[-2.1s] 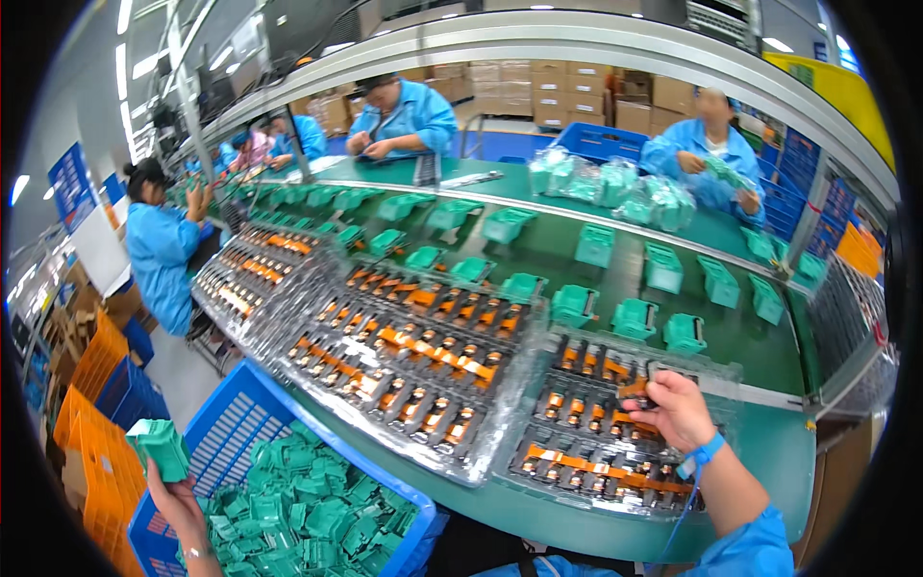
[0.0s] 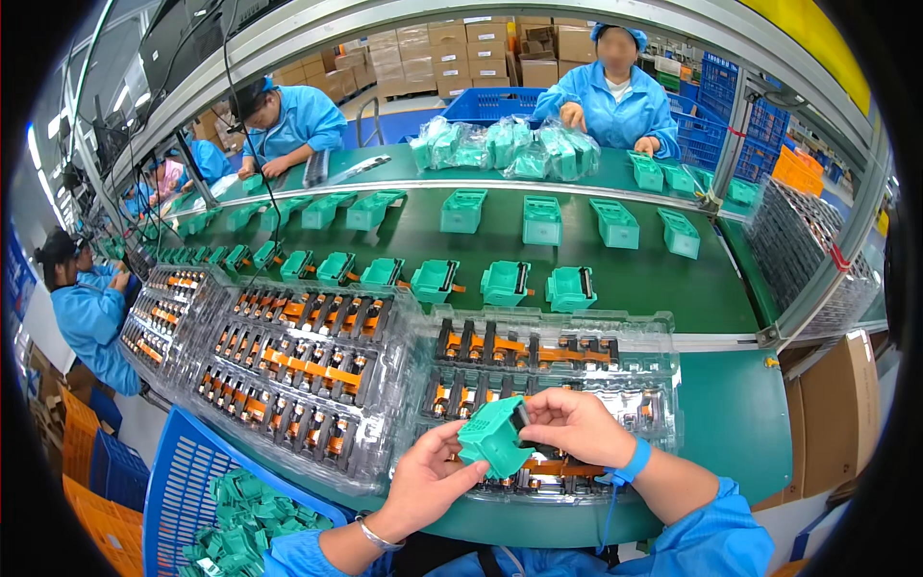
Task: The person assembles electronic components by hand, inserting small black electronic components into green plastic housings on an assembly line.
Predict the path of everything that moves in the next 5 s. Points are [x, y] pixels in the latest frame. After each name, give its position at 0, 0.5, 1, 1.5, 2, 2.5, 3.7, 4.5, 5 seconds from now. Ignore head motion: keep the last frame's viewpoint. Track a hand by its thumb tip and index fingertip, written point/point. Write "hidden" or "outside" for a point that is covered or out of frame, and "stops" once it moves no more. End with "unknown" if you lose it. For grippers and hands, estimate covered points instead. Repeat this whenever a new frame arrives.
green plastic housing: [493, 439] [509, 439] [624, 283] [617, 290] [598, 293] [563, 297] stops
black component with orange ribbon cable: [519, 420] [523, 405] [649, 275] [632, 284] hidden hidden hidden [581, 287] [581, 287]
green plastic housing: hidden hidden hidden hidden hidden hidden [157, 531] [483, 411] [492, 438]
black component with orange ribbon cable: hidden hidden hidden hidden hidden hidden [527, 317] [530, 418] [535, 409]
left hand: [483, 467]/[471, 421] [490, 478]/[470, 418] [481, 472]/[474, 431] [482, 462]/[481, 436] [490, 466]/[494, 443] [243, 511]/[238, 500] [153, 542]/[138, 527] [470, 429]/[464, 385] [478, 429]/[472, 411]
right hand: [525, 432]/[526, 414] [547, 429]/[546, 417] [648, 294]/[656, 286] [626, 289]/[637, 288] [566, 304]/[564, 294] [495, 347]/[504, 342] [530, 331]/[527, 327] [536, 425]/[525, 411] [542, 409]/[530, 404]

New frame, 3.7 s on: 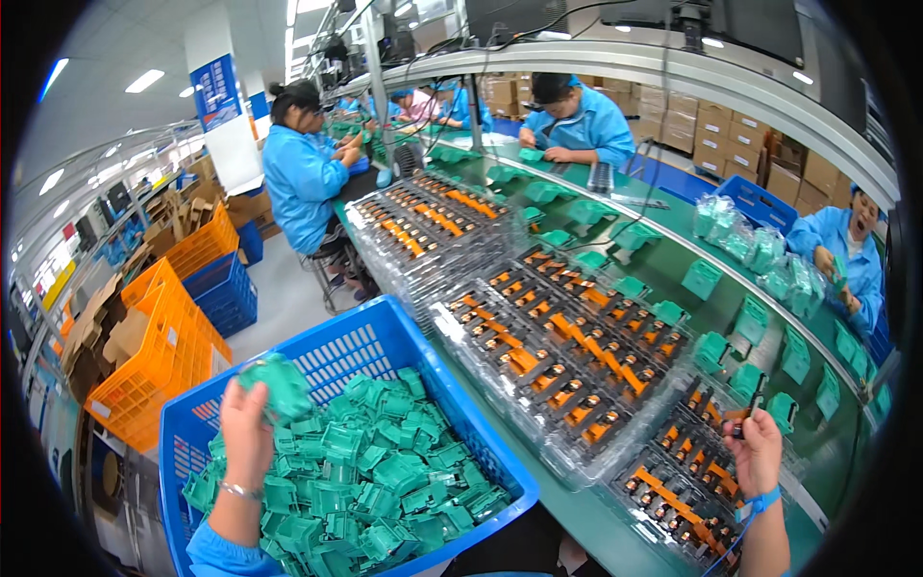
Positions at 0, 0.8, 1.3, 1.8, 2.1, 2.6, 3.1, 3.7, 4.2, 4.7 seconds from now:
green plastic housing: [277, 387] [715, 470] [697, 488] [714, 458] [712, 463] [711, 468] [717, 481] [814, 448] [797, 420] [785, 414]
black component with orange ribbon cable: [751, 407] [783, 490] [781, 468] [798, 444] [781, 455] [759, 463] [750, 478] [848, 431] [814, 419] [800, 414]
left hand: [269, 397]/[261, 372] [684, 468]/[698, 433] [681, 472]/[679, 457] [675, 464]/[676, 463] [676, 485]/[673, 468] [674, 493]/[674, 475] [679, 508]/[674, 494] [680, 511]/[694, 477] [488, 462]/[488, 448] [266, 433]/[260, 424]
right hand: [751, 418]/[748, 414] [737, 483]/[731, 471] [742, 475]/[731, 470] [739, 476]/[749, 468] [724, 485]/[729, 481] [709, 487]/[713, 482] [699, 498]/[706, 490] [777, 480]/[784, 465] [791, 422]/[795, 426] [808, 410]/[811, 413]

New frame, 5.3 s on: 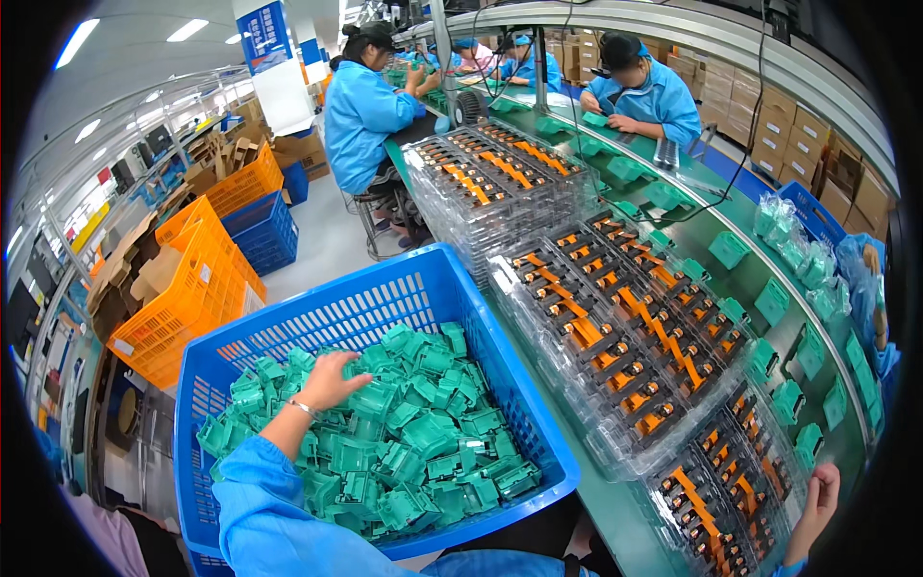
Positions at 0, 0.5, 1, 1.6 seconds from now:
green plastic housing: hidden [352, 364] [649, 515] [713, 456]
black component with orange ribbon cable: hidden hidden [741, 485] [737, 465]
left hand: [362, 375]/[353, 359] [351, 369]/[350, 359] [653, 493]/[661, 477] [698, 470]/[702, 429]
right hand: [818, 482]/[820, 475] [771, 513]/[774, 506] [747, 493]/[751, 477] [734, 474]/[744, 475]

